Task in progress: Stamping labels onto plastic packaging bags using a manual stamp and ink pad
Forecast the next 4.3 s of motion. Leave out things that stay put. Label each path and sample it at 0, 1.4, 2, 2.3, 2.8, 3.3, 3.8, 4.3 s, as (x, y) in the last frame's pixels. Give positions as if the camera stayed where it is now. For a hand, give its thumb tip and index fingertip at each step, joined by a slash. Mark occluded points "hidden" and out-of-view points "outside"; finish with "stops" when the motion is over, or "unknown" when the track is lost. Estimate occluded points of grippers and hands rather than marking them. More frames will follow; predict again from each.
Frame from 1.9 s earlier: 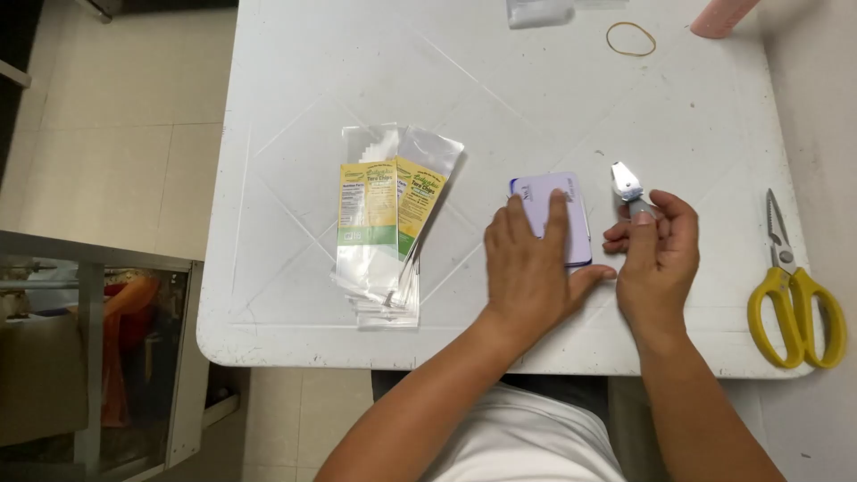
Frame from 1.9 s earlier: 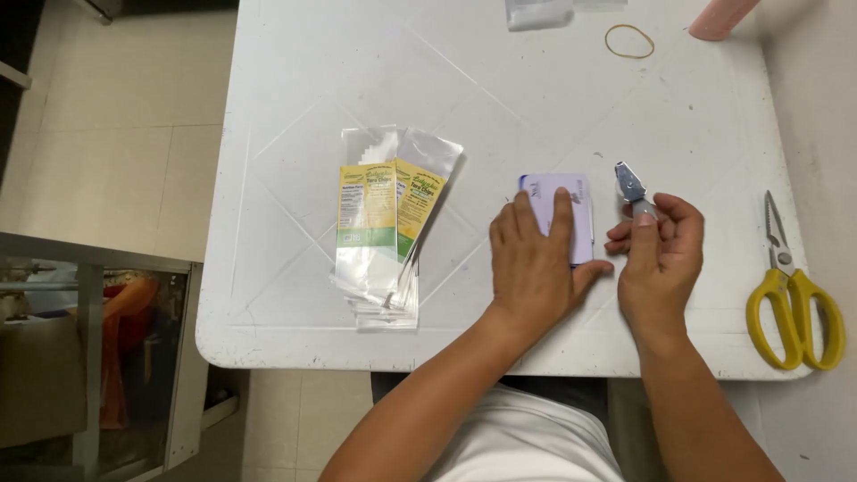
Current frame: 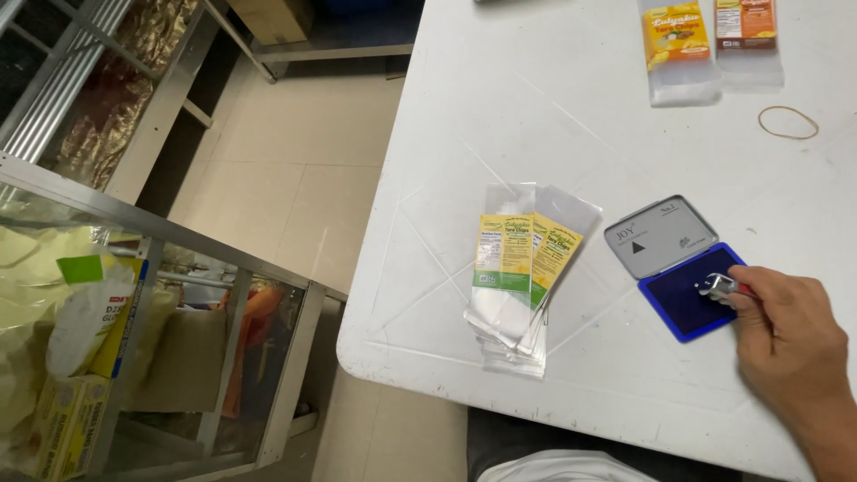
date stamp with grey and red handle: (723, 287) (730, 285) (732, 292) (747, 280) (809, 314) (663, 341) (657, 343) (825, 324)
white paper slip: hidden hidden (630, 317) (650, 351) (664, 344) (640, 342) stops
left hand: (79, 107)/(72, 93) (179, 175)/(192, 176) (602, 306)/(598, 294) (597, 349)/(633, 355) (631, 348)/(625, 350) (614, 340)/(608, 318) stops
right hand: (743, 293)/(738, 270) (744, 288)/(743, 270) (741, 291)/(744, 271) (760, 283)/(753, 271) (820, 323)/(855, 300) (672, 347)/(668, 321) (667, 346)/(663, 322) (849, 331)/outside

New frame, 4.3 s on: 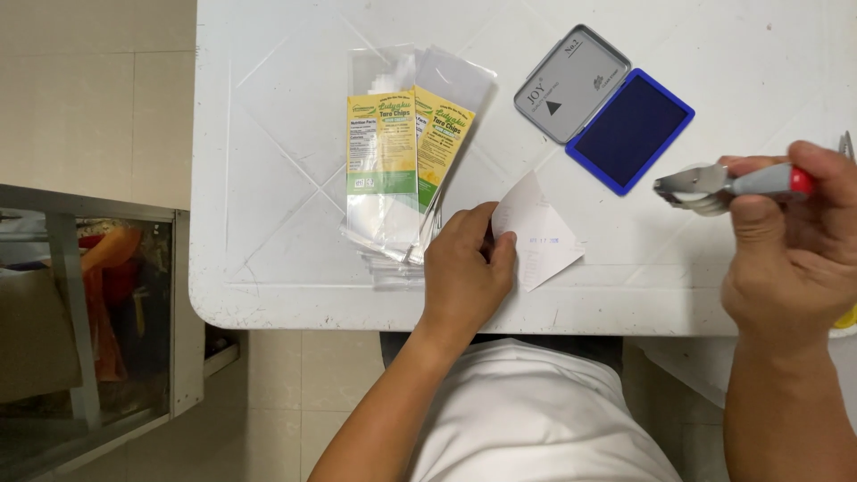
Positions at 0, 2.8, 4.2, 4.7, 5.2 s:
date stamp with grey and red handle: (723, 186) (702, 187) (654, 119) (677, 110) (674, 114)
thick stack of labelled plastic bags: (398, 155) (398, 155) (404, 175) (374, 164) (366, 170)
left hand: (505, 237)/(501, 210) outside (449, 217)/(368, 144) (403, 204)/(322, 137) (379, 203)/(296, 143)
right hand: (746, 191)/(798, 153) (736, 182)/(757, 159) (662, 120)/(675, 93) (691, 105)/(706, 74) (690, 107)/(708, 74)

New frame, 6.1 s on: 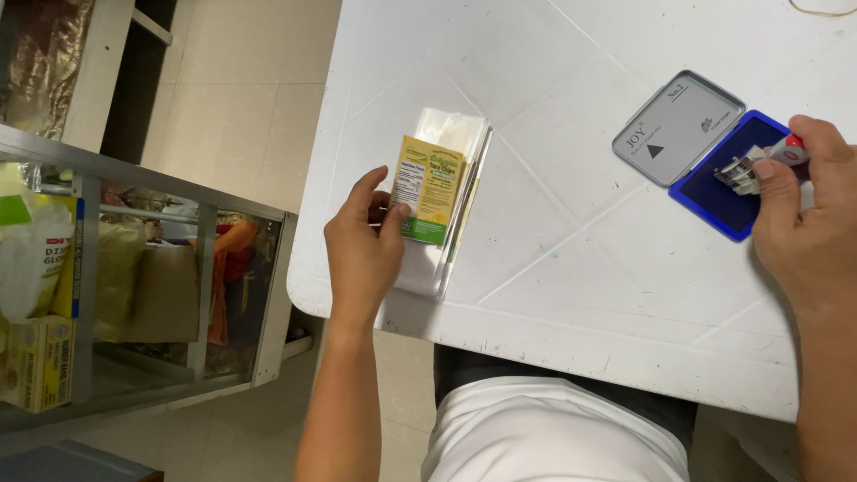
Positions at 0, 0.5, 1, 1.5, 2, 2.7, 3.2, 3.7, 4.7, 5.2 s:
date stamp with grey and red handle: (754, 165) (755, 165) (756, 162) (755, 162) (757, 164) (761, 162) (780, 144) (721, 112) (721, 99) (721, 99)
thick stack of labelled plastic bags: (431, 198) (440, 191) (403, 202) (417, 204) (439, 208) (407, 205) (413, 209) (416, 218) (376, 212) (359, 213)
thin bunch of labelled plastic bags: hidden hidden hidden hidden hidden hidden hidden hidden (443, 233) (510, 177)
left hand: (398, 209)/(385, 172) (449, 226)/(379, 150) (394, 217)/(348, 178) (424, 233)/(357, 176) (447, 256)/(384, 174) (396, 238)/(353, 190) (422, 252)/(353, 182) (434, 264)/(371, 185) (407, 263)/(336, 203) (385, 256)/(332, 203)
right hand: (774, 161)/(794, 125) (772, 160)/(804, 121) (770, 163)/(808, 118) (769, 162)/(806, 119) (769, 161)/(800, 122) (783, 159)/(813, 120) (812, 125)/(844, 100) (714, 114)/(741, 75) (450, 190)/(461, 162) (538, 121)/(543, 108)

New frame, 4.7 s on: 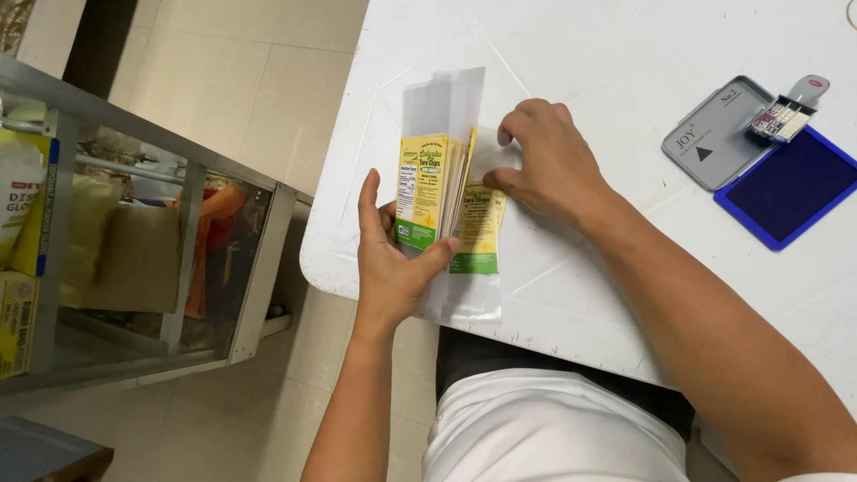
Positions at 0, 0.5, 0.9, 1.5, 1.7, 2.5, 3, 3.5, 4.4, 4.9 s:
thick stack of labelled plastic bags: (431, 191) (412, 190) (421, 189) (420, 190) (424, 189) (473, 187) (475, 186) (484, 190) (481, 187) (485, 176)
single labelled plastic bag: hidden (529, 206) (475, 339) stops
thin bunch of labelled plastic bags: (479, 221) (560, 170) (596, 160) (590, 182) (569, 192) (528, 166) hidden hidden hidden hidden
left hand: (450, 250)/(372, 178) (429, 240)/(368, 177) (440, 241)/(373, 175) (438, 241)/(373, 176) (443, 241)/(375, 174) (500, 248)/(414, 174) (478, 239)/(419, 169) (481, 241)/(418, 167) (483, 235)/(423, 177) (488, 197)/(503, 191)
right hand: (493, 176)/(506, 148) (600, 113)/(607, 101) (620, 109)/(641, 95) (652, 97)/(667, 85) (613, 116)/(639, 83) (509, 189)/(489, 180) (506, 198)/(484, 183) (506, 195)/(484, 180) (498, 207)/(485, 180) (512, 203)/(517, 151)

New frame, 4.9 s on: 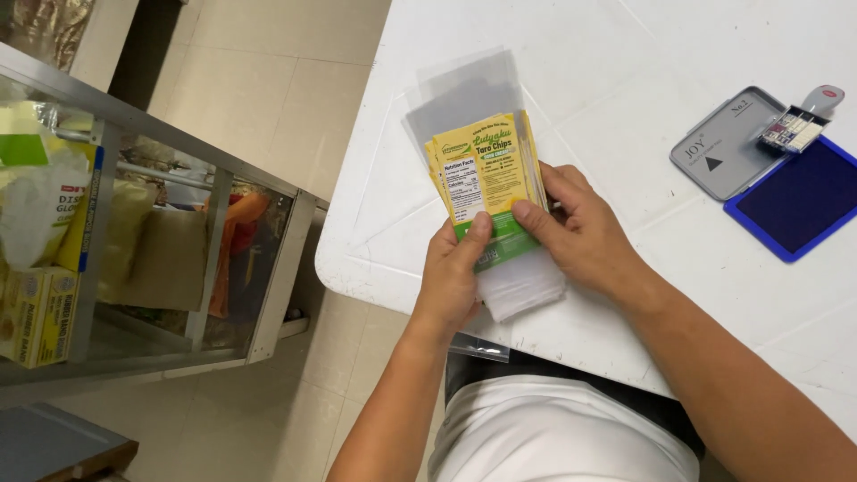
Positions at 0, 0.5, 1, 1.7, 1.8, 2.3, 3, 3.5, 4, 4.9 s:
thick stack of labelled plastic bags: (487, 185) (507, 192) (480, 204) (466, 199) (466, 199) (457, 199) (454, 200) (444, 196) (463, 195) (461, 193)
left hand: (489, 204)/(505, 199) (468, 211)/(490, 167) (500, 251)/(466, 193) (483, 244)/(448, 197) (484, 241)/(447, 196) (480, 233)/(437, 194) (476, 232)/(439, 190) (473, 232)/(448, 188) (483, 236)/(459, 193) (459, 223)/(448, 186)
right hand: (513, 211)/(520, 161) (522, 188)/(518, 162) (511, 220)/(517, 193) (525, 202)/(527, 182) (525, 201)/(526, 181) (526, 206)/(530, 174) (529, 211)/(535, 177) (558, 209)/(543, 163) (532, 212)/(537, 175) (545, 202)/(549, 164)

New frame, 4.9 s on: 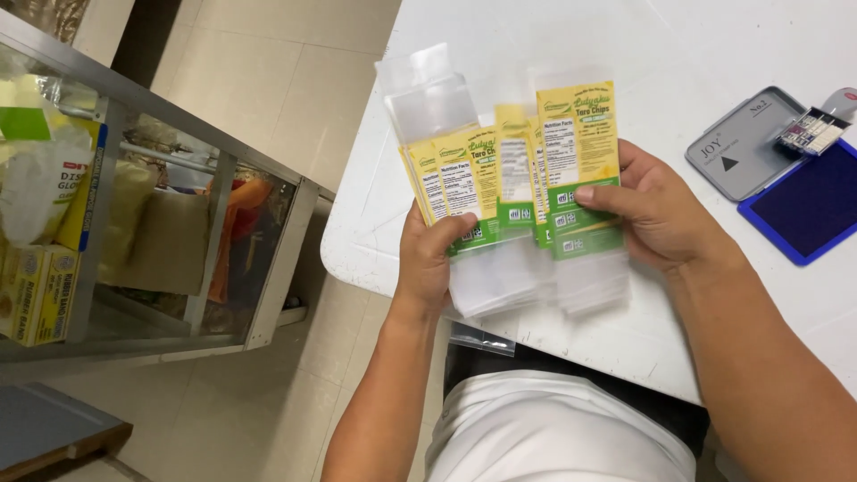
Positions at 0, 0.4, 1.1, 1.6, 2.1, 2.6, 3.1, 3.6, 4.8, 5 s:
thick stack of labelled plastic bags: (475, 185) (476, 188) (478, 188) (471, 185) (476, 184) (465, 185) (411, 203) (409, 302) (419, 236) (430, 231)
small stack of labelled plastic bags: (578, 171) (559, 181) (560, 181) (559, 178) (556, 177) (559, 151) (568, 152) (588, 158) (534, 200) (524, 181)
left hand: (472, 215)/(461, 177) (474, 213)/(464, 179) (488, 215)/(473, 182) (499, 220)/(468, 181) (507, 206)/(481, 173) (524, 214)/(485, 179) (430, 203)/(388, 180) (416, 311)/(403, 272) (440, 246)/(403, 212) (447, 239)/(410, 205)
right hand: (561, 197)/(566, 158) (550, 215)/(551, 170) (550, 219)/(550, 164) (551, 217)/(553, 163) (543, 215)/(549, 166) (541, 187)/(549, 165) (566, 194)/(582, 147) (589, 199)/(614, 123) (539, 196)/(574, 146) (490, 259)/(506, 193)

